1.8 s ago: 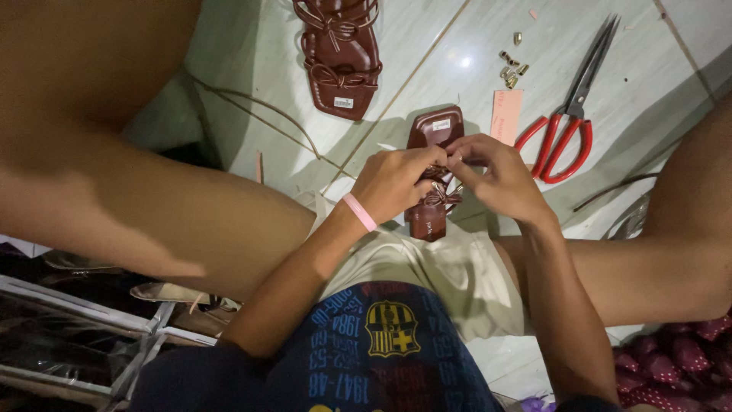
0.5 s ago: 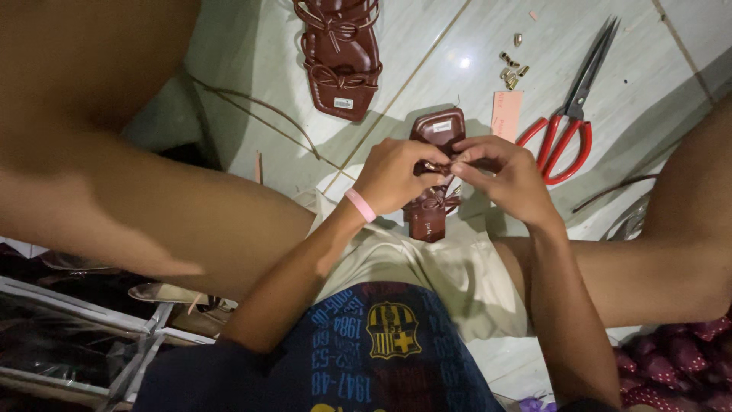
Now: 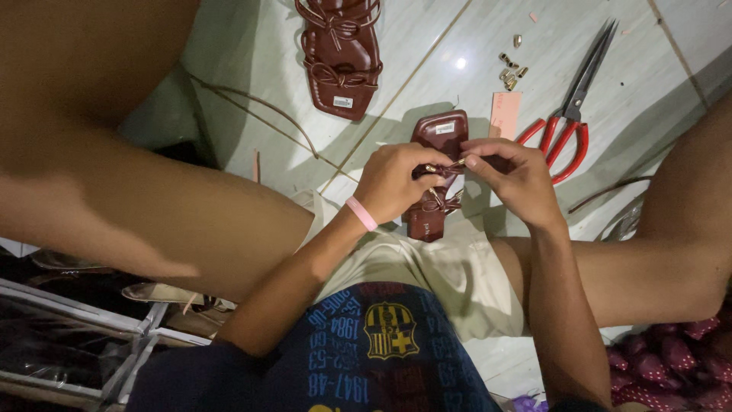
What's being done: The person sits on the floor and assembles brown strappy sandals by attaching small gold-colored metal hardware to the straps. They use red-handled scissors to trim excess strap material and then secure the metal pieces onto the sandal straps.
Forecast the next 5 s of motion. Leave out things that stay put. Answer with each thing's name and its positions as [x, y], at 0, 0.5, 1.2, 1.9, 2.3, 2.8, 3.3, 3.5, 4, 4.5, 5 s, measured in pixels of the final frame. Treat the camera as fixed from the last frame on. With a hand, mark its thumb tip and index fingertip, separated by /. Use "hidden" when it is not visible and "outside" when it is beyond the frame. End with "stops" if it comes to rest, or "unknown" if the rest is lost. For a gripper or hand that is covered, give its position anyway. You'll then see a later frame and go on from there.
brown strappy sandal: [433, 175] [436, 171] [431, 173] [431, 173] [435, 174] [438, 175] [439, 181] [438, 185] [449, 198] [447, 200] [453, 208]
left hand: [443, 183]/[449, 162] [442, 171]/[449, 155] [450, 177]/[440, 158] [445, 171]/[443, 159] [445, 169]/[445, 161] [444, 170]/[445, 162] [445, 177]/[445, 166] [448, 179]/[446, 162] [437, 185]/[439, 171] [437, 192]/[438, 159] [443, 200]/[443, 196]
right hand: [469, 161]/[467, 154] [467, 153]/[463, 153] [468, 158]/[465, 150] [461, 162]/[462, 153] [467, 162]/[463, 153] [459, 166]/[460, 156] [461, 174]/[460, 160] [470, 165]/[462, 153] [473, 177]/[468, 167] [471, 182]/[477, 172] [472, 197]/[477, 173]

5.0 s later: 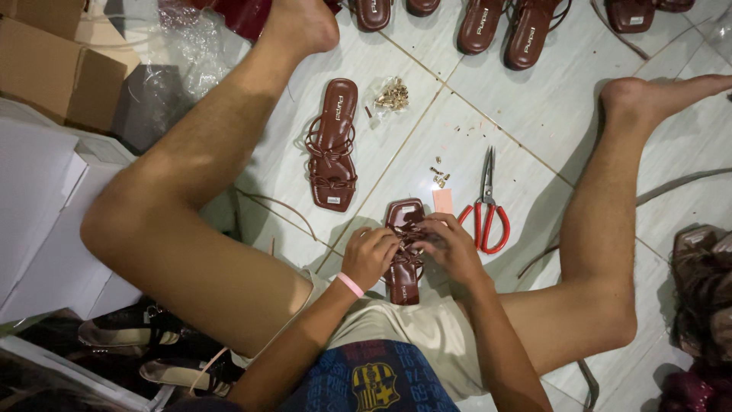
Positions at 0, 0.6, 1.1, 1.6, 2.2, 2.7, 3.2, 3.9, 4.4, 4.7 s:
brown strappy sandal: [405, 251] [409, 251] [400, 264] [422, 268] [598, 216] [625, 134] [611, 82] outside outside outside
brown strappy sandal: [334, 144] [334, 144] [334, 144] [334, 144] [334, 144] [315, 72] outside outside outside outside
left hand: [397, 244]/[397, 239] [394, 246]/[394, 236] [401, 298]/[386, 262] [402, 272]/[388, 235] [466, 272]/[460, 248] [356, 110]/[272, 70] [313, 47]/outside [405, 71]/[447, 51] outside outside
right hand: [419, 244]/[420, 225] [423, 246]/[426, 213] [413, 251]/[418, 229] [445, 246]/[442, 224] [537, 201]/[525, 184] [556, 125]/[539, 127] [539, 119]/[538, 110] outside [456, 61]/[487, 62] [394, 125]/[419, 125]

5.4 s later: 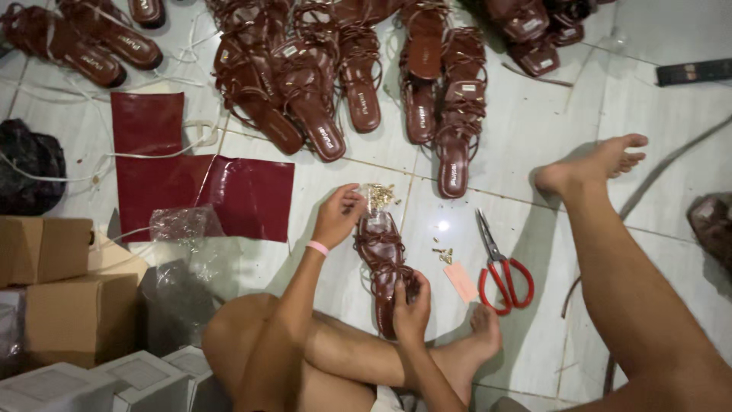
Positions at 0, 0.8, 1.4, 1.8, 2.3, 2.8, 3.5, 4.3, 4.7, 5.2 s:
red-handled scissors: [496, 257] [496, 257] [496, 257] [496, 257] [511, 261] [510, 261] [468, 303] [448, 308] stops
left hand: [366, 199]/[360, 183] [368, 190]/[360, 179] [390, 214]/[379, 216] [396, 237]/[394, 235] [394, 258]/[399, 255] [395, 267]/[397, 262] [391, 270]/[395, 257] stops
right hand: [400, 281]/[412, 271] [430, 297]/[430, 287] [409, 203]/[412, 194] [426, 250]/[432, 248] [497, 285]/[516, 275] [510, 276]/[521, 258] [467, 312]/[464, 317] [444, 311]/[443, 317] [444, 311]/[444, 317] [446, 313]/[451, 320]

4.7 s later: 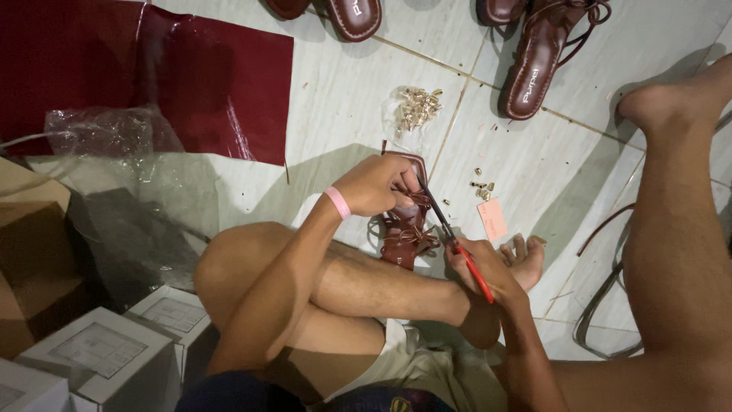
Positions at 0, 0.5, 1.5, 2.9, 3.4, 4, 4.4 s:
red-handled scissors: [454, 241] [454, 238] [478, 289] [466, 301] stops
left hand: [409, 205]/[411, 191] [408, 204]/[409, 190] [422, 258]/[417, 245] [420, 250]/[419, 249] stops
right hand: [456, 252]/[453, 256] [456, 250]/[457, 256] [533, 250]/[524, 247] [535, 252]/[525, 251] stops

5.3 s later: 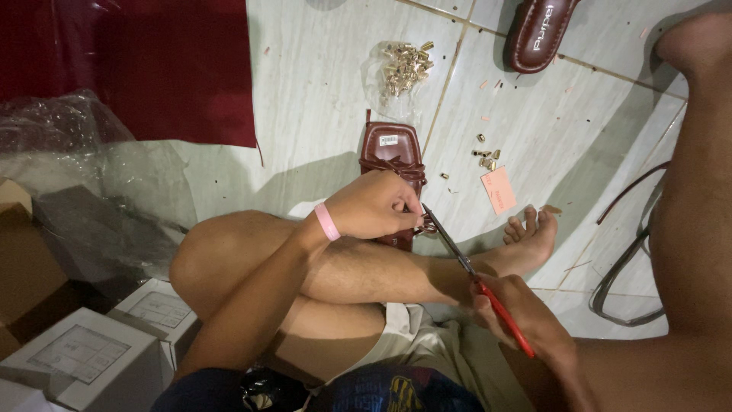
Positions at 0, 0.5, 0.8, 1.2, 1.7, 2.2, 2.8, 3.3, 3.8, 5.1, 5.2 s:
red-handled scissors: [471, 274] [538, 229] [559, 165] [558, 154] [560, 136] [555, 135] [455, 203] [431, 187] [430, 188] [548, 165] [547, 162]
left hand: [417, 222]/[415, 221] [398, 200]/[392, 197] [374, 149]/[362, 157] [349, 135]/[337, 131] [372, 170]/[371, 163] [381, 176]/[376, 168] [384, 166]/[378, 162] [383, 166]/[376, 160] [383, 166]/[376, 161] [367, 100]/[354, 100] [366, 100]/[353, 99]
right hand: [547, 212]/[537, 214] [544, 201]/[541, 209] [539, 177]/[559, 186] [542, 167]/[565, 173] [542, 165]/[569, 160] [530, 171]/[558, 150] [473, 232]/[503, 205] [457, 217]/[501, 189] [453, 219]/[507, 199] [530, 179]/[550, 167] [498, 173]/[511, 158]

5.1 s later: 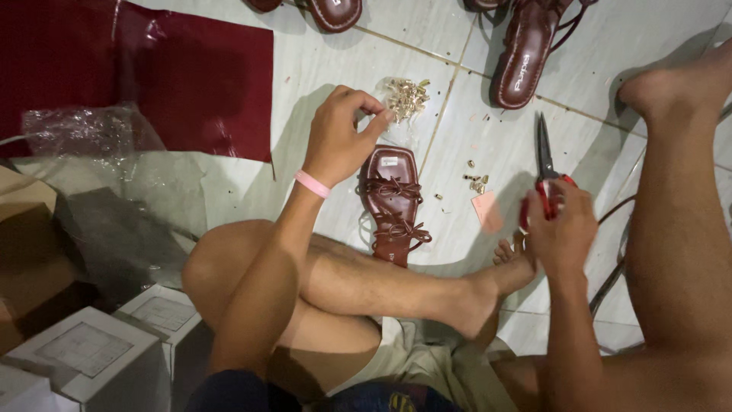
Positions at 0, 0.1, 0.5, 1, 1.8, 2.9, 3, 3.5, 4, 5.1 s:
small gold metal end cap: hidden hidden hidden [477, 175] [419, 151] [549, 101] [549, 93] hidden hidden [389, 175]
left hand: [388, 115]/[377, 116] [387, 116]/[376, 114] [383, 114]/[374, 114] [386, 112]/[376, 114] [407, 156]/[414, 138] [396, 86]/[398, 80] [395, 86]/[397, 79] [391, 89]/[392, 85] [375, 162]/[377, 159] [375, 165]/[374, 168]
right hand: [531, 195]/[549, 185] [501, 189]/[513, 175] [479, 180]/[489, 163] [482, 177]/[487, 172] [431, 152]/[425, 154] [551, 106]/[561, 104] [549, 98]/[559, 97] [558, 97]/[563, 99] [403, 165]/[406, 168] [390, 184]/[394, 176]

